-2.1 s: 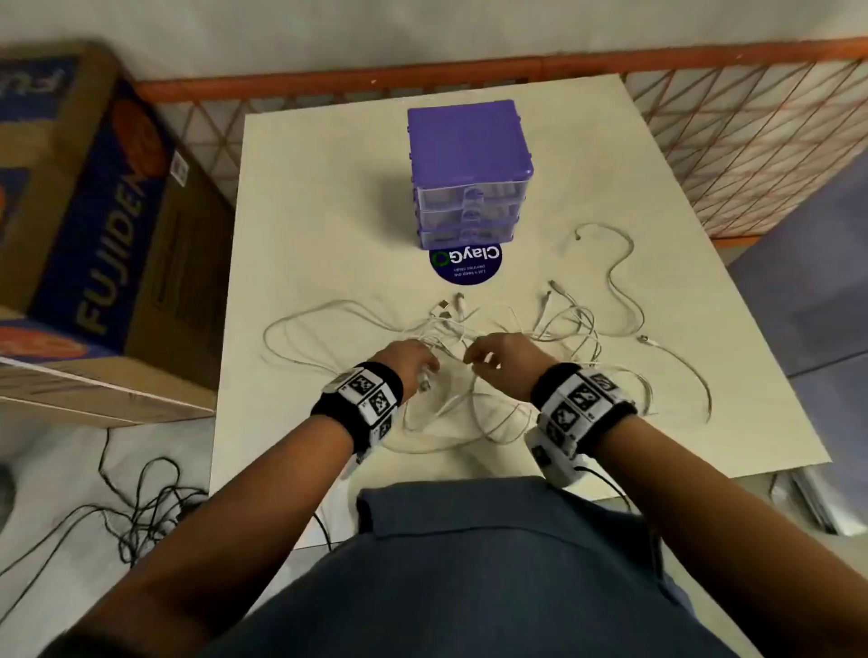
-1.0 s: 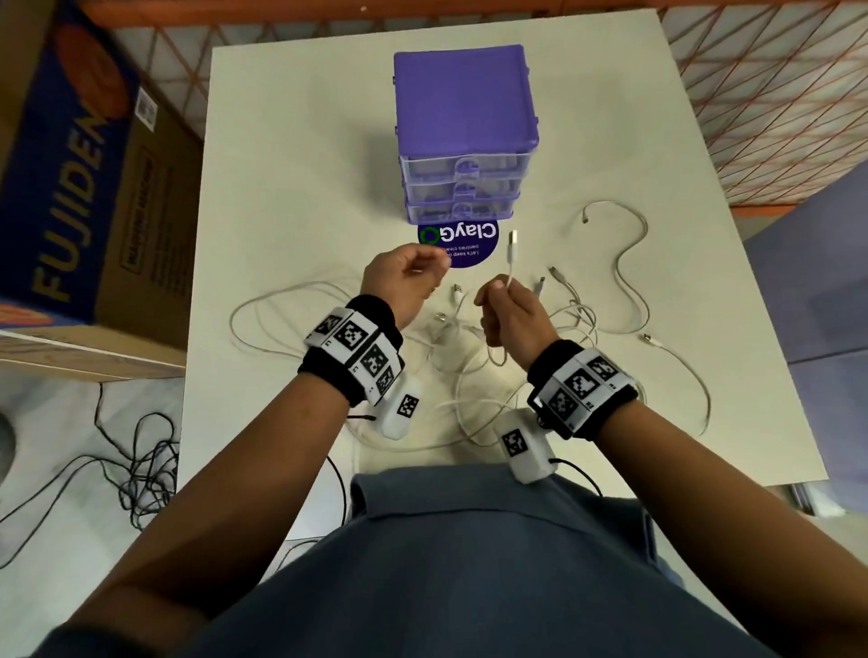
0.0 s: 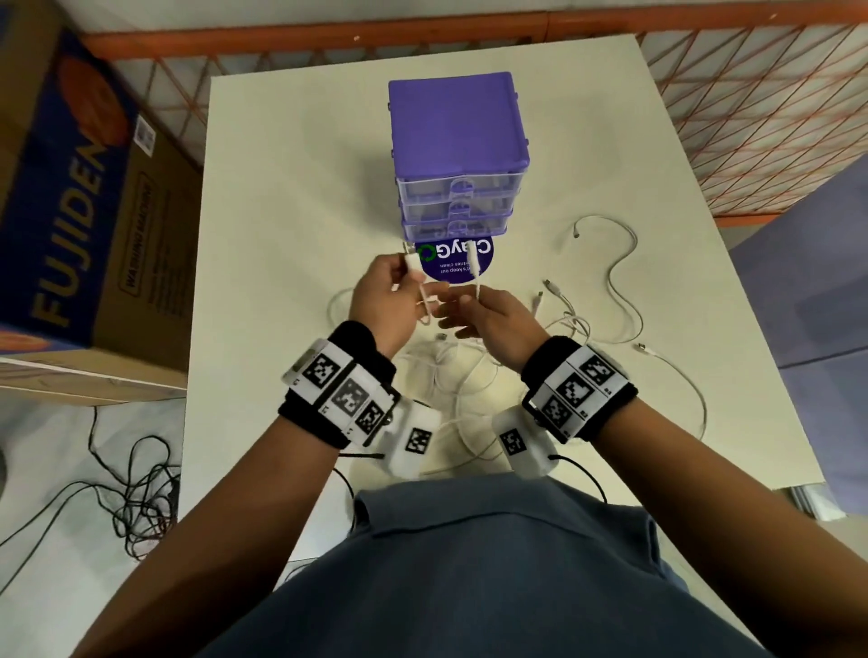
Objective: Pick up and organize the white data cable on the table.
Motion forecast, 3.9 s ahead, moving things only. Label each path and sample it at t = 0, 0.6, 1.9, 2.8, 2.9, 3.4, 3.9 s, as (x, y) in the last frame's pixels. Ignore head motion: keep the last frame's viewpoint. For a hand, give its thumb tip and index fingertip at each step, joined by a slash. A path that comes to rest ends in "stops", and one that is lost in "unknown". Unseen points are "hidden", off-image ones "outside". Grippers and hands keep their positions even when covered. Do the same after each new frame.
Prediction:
bunch of white data cables: (458, 361) (452, 368) (489, 372) (509, 347) (508, 342) (501, 342) (502, 324)
left hand: (415, 270)/(422, 266) (420, 244)/(443, 267) (460, 284)/(444, 338) (398, 246)/(390, 245) (406, 275)/(390, 191) (484, 314)/(499, 264) (416, 169)/(441, 150)
right hand: (459, 298)/(437, 300) (441, 292)/(432, 310) (521, 292)/(514, 308) (525, 310)/(521, 329) (526, 310)/(521, 326) (505, 307)/(495, 306) (516, 333)/(523, 341)

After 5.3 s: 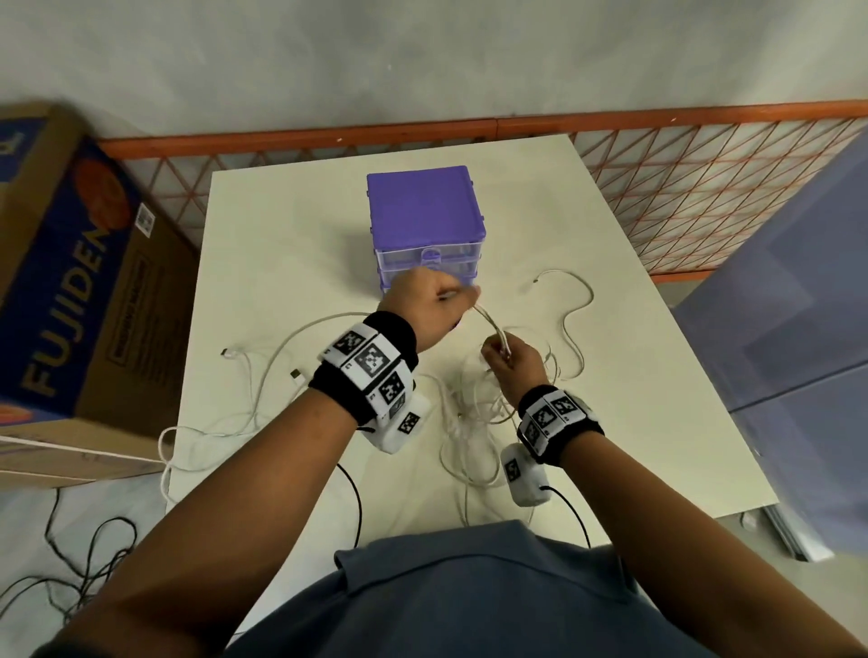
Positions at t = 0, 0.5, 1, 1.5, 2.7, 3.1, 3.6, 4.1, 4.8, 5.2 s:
bunch of white data cables: (472, 387) (471, 386) (492, 384) (476, 410) (520, 404) (522, 403) (522, 410) (533, 422) (531, 392) (532, 392)
left hand: (476, 280)/(456, 306) (454, 282)/(432, 315) (412, 306)/(399, 334) (468, 302)/(462, 315) (492, 318)/(482, 333) (461, 343)/(456, 354) (494, 350)/(498, 366) (546, 360)/(535, 357) (509, 396)/(499, 393) (497, 402)/(488, 397)
right hand: (486, 350)/(489, 356) (496, 334)/(508, 305) (573, 305)/(563, 312) (473, 311)/(467, 306) (590, 307)/(583, 319) (589, 351)/(577, 289) (556, 343)/(552, 348) (542, 366)/(542, 373) (553, 389)/(563, 387) (578, 386)/(570, 391)

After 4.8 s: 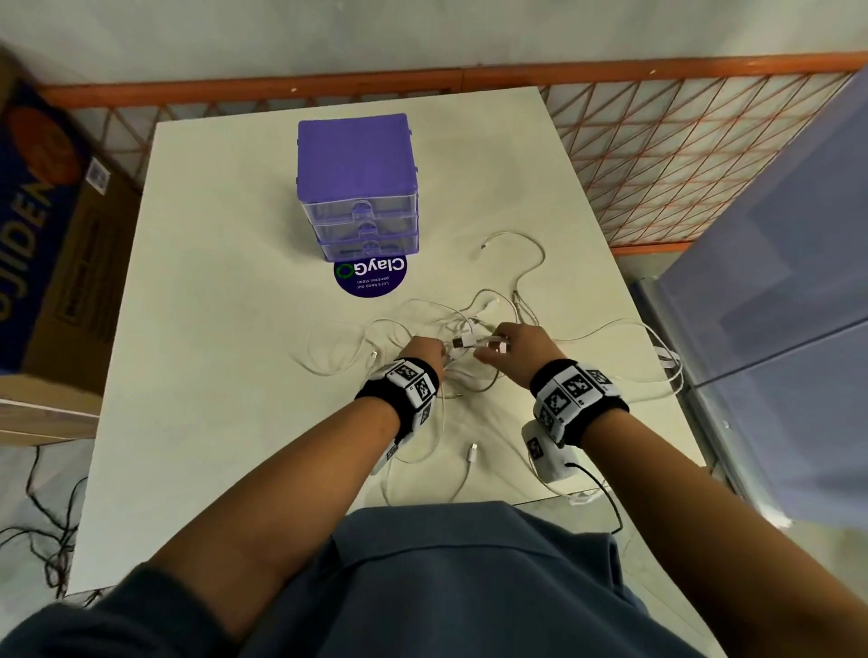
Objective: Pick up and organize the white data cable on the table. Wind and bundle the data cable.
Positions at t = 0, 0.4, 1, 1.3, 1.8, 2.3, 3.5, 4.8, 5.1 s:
bunch of white data cables: (461, 353) (464, 353) (467, 349) (471, 352) (466, 350) (458, 350) (453, 363) (467, 367) (472, 367)
left hand: (440, 356)/(434, 354) (430, 362)/(424, 358) (455, 350)/(437, 336) (455, 351)/(443, 345) (441, 333)/(439, 337) (448, 331)/(448, 326) (386, 333)/(376, 292) (433, 343)/(445, 335) (452, 336)/(459, 326)
right hand: (478, 349)/(492, 347) (506, 347)/(502, 352) (514, 352)/(510, 359) (514, 354)/(510, 362) (501, 343)/(497, 338) (477, 335)/(460, 331) (516, 320)/(507, 335) (517, 322)/(509, 325) (515, 319)/(512, 321)

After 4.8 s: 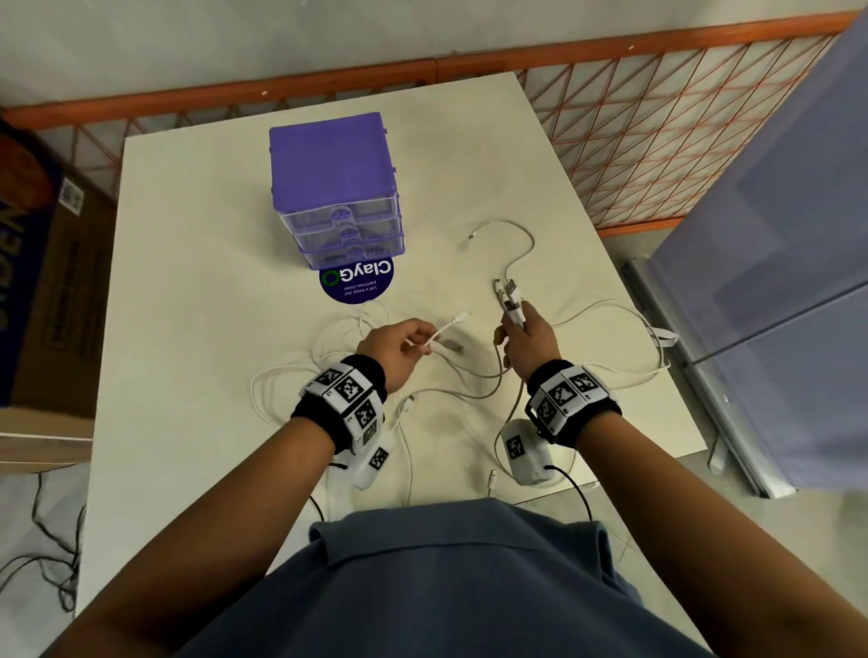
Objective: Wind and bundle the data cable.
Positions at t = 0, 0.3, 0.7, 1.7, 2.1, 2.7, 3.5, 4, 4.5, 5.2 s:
bunch of white data cables: (461, 369) (466, 369) (479, 370) (469, 375) (468, 371) (458, 375) (456, 363) (455, 357) (445, 360) (441, 350)
left hand: (425, 347)/(437, 337) (443, 339)/(450, 328) (481, 342)/(484, 333) (421, 335)/(423, 330) (447, 305)/(451, 304) (410, 353)/(412, 342) (411, 313)/(403, 321) (446, 310)/(442, 301) (432, 294)/(433, 292) (426, 275)/(409, 279)
right hand: (508, 319)/(501, 323) (506, 316)/(502, 320) (483, 311)/(479, 327) (515, 333)/(509, 341) (490, 316)/(489, 325) (502, 328)/(500, 348) (470, 328)/(471, 346) (462, 303)/(444, 307) (458, 307)/(449, 316) (450, 278)/(452, 287)

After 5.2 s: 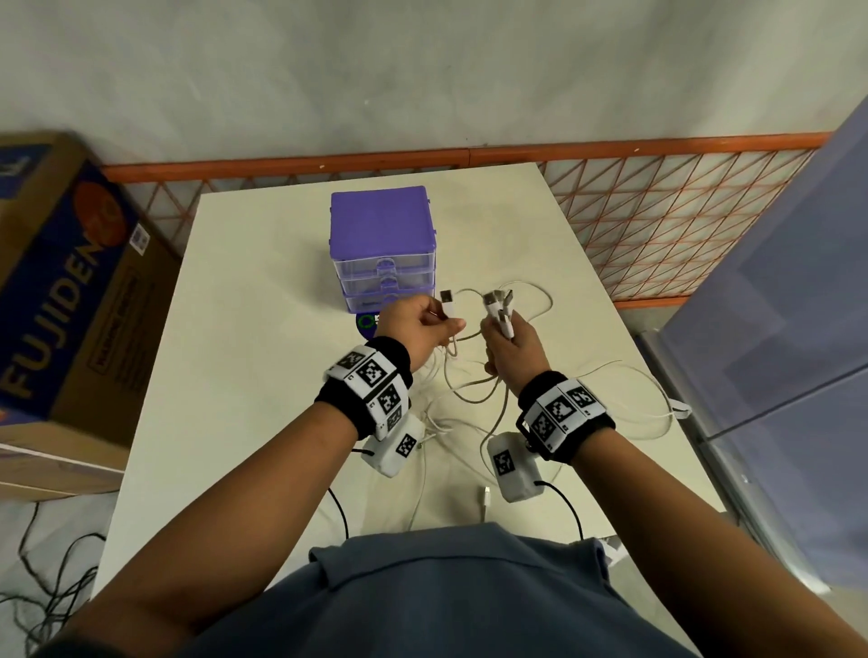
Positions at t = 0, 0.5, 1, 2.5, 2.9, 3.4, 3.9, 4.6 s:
bunch of white data cables: (472, 385) (473, 384) (474, 389) (488, 383) (473, 373) (446, 333) (452, 348) (452, 306)
left hand: (462, 317)/(448, 319) (470, 344)/(461, 334) (377, 349)/(361, 335) (486, 318)/(466, 298) (465, 266)/(485, 275) (312, 229)/(329, 245) (443, 331)/(443, 318) (376, 262)/(388, 260)
right hand: (482, 322)/(485, 329) (477, 326)/(477, 329) (534, 317)/(534, 321) (522, 301)/(516, 301) (455, 297)/(449, 292) (464, 346)/(471, 356) (448, 333)/(449, 339) (467, 314)/(472, 320)

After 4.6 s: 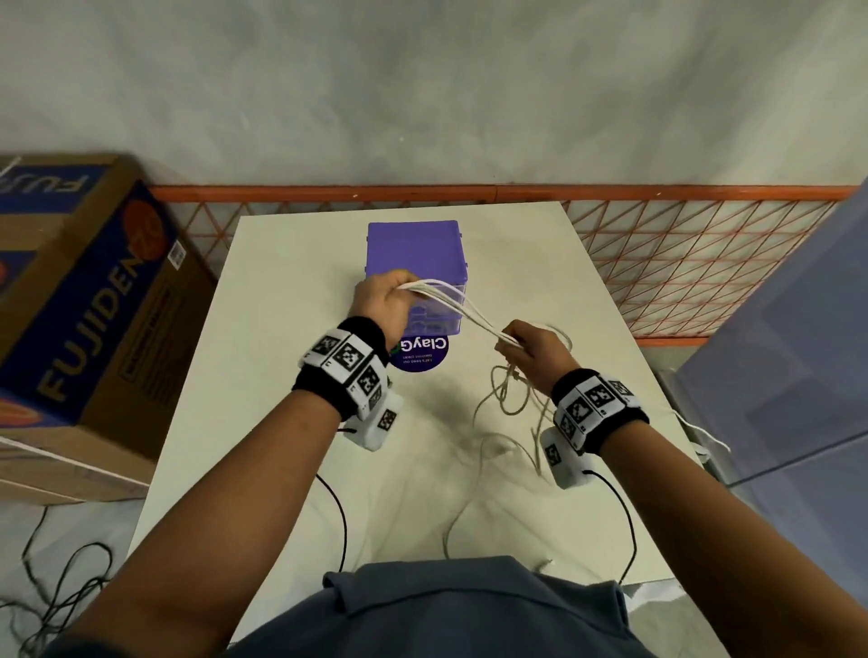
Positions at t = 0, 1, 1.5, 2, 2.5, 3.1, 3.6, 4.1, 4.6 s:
bunch of white data cables: (486, 339) (479, 364) (480, 363) (482, 370) (482, 362) (483, 373) (475, 388) (476, 353) (470, 339)
left hand: (416, 293)/(428, 292) (453, 338)/(447, 346) (434, 325)/(433, 337) (428, 325)/(430, 336) (417, 325)/(417, 335) (446, 329)/(444, 340) (420, 340)/(412, 356) (452, 318)/(455, 326) (440, 332)/(436, 344)
right hand: (498, 347)/(504, 353) (505, 340)/(488, 342) (545, 332)/(534, 341) (549, 345)/(537, 345) (578, 329)/(566, 326) (511, 332)/(509, 346) (560, 357)/(550, 358) (480, 354)/(473, 363) (508, 338)/(508, 337)

